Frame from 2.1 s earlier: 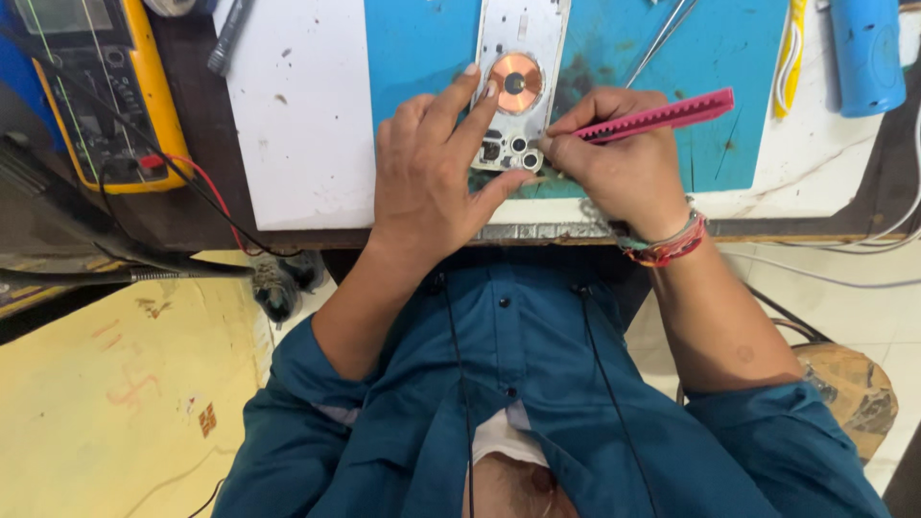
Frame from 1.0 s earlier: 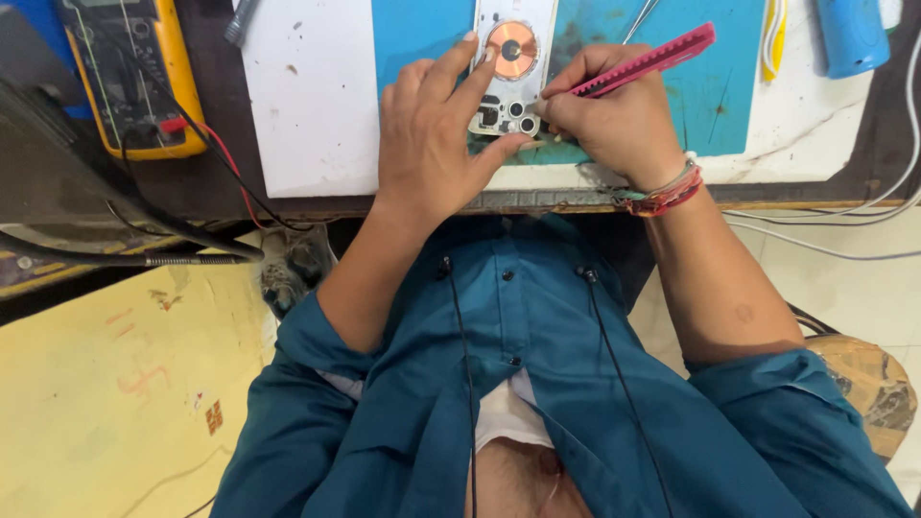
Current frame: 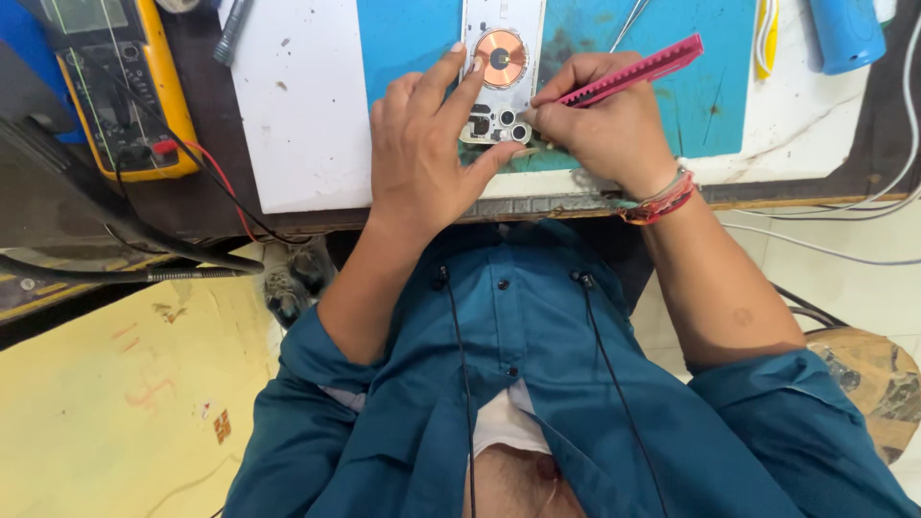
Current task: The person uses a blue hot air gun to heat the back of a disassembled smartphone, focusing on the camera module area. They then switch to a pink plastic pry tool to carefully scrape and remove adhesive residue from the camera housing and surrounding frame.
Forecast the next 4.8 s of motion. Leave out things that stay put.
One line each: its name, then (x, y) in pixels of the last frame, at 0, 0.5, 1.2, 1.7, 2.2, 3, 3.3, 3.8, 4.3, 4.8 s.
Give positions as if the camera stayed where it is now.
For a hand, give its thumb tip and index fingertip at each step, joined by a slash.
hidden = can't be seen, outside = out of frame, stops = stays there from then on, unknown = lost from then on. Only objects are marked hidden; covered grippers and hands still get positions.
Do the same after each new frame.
disassembled smartphone with copper coil: (501, 52) (500, 47) (485, 47) (514, 102) (502, 109) stops
pink plastic pry tool: (619, 79) (626, 60) (636, 82) (545, 160) (544, 135) (542, 93) stops
left hand: (518, 152)/(477, 66) (517, 151)/(475, 68) (519, 143)/(459, 42) (479, 157)/(461, 44) (460, 146)/(446, 46) stops
right hand: (530, 107)/(540, 102) (533, 104)/(541, 98) (572, 92)/(569, 81) (600, 214)/(587, 87) (509, 121)/(497, 102) (497, 116)/(478, 102) (506, 122)/(481, 103) (507, 119)/(486, 103) (505, 120)/(484, 109) (500, 126)/(477, 109)

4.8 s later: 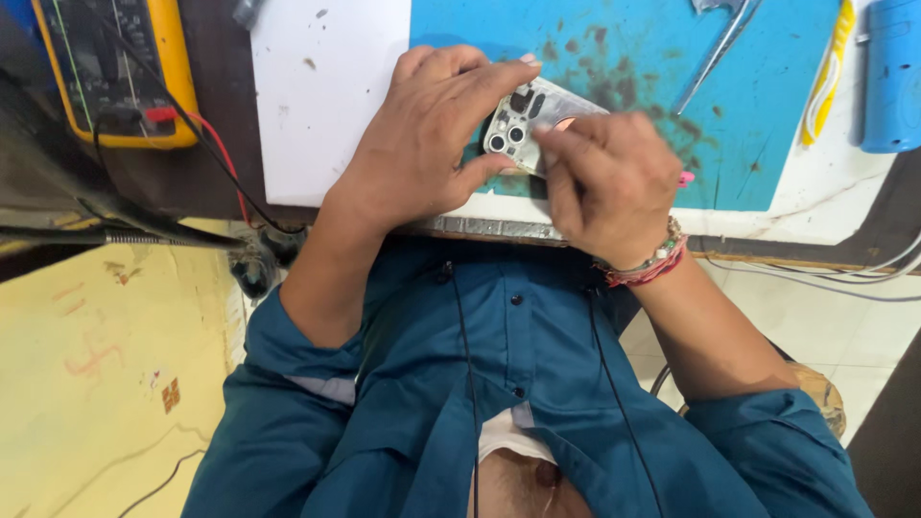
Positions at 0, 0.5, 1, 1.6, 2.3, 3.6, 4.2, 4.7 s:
disassembled smartphone with copper coil: (564, 132) (569, 132) (565, 127) (570, 126) (571, 128) (581, 123) (584, 128) (583, 132)

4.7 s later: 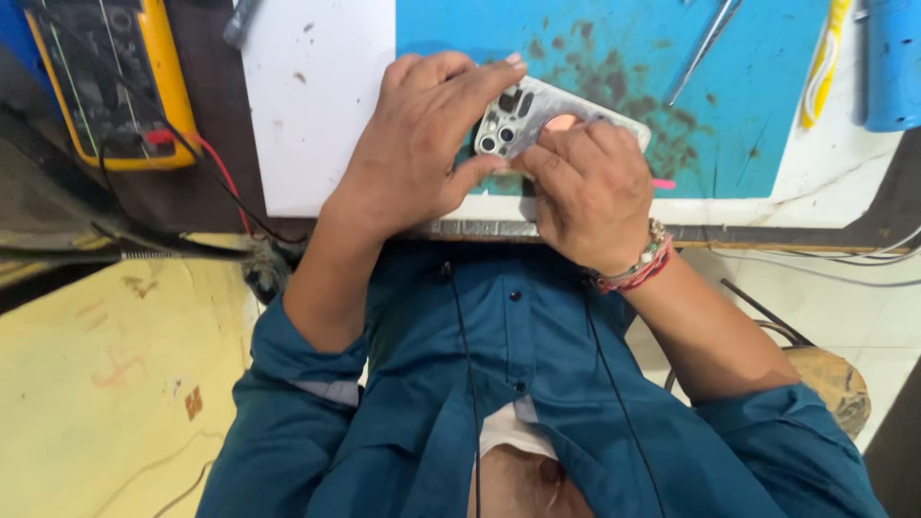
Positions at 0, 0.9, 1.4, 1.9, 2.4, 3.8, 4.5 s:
left hand: (502, 171)/(514, 65) (502, 173)/(516, 62) (503, 169)/(518, 60) (501, 170)/(517, 64) (482, 172)/(515, 70) stops
right hand: (541, 165)/(528, 150) (540, 161)/(522, 144) (540, 164)/(521, 143) (537, 176)/(516, 153) (542, 187)/(523, 160) (522, 192)/(505, 158) (591, 195)/(580, 171)

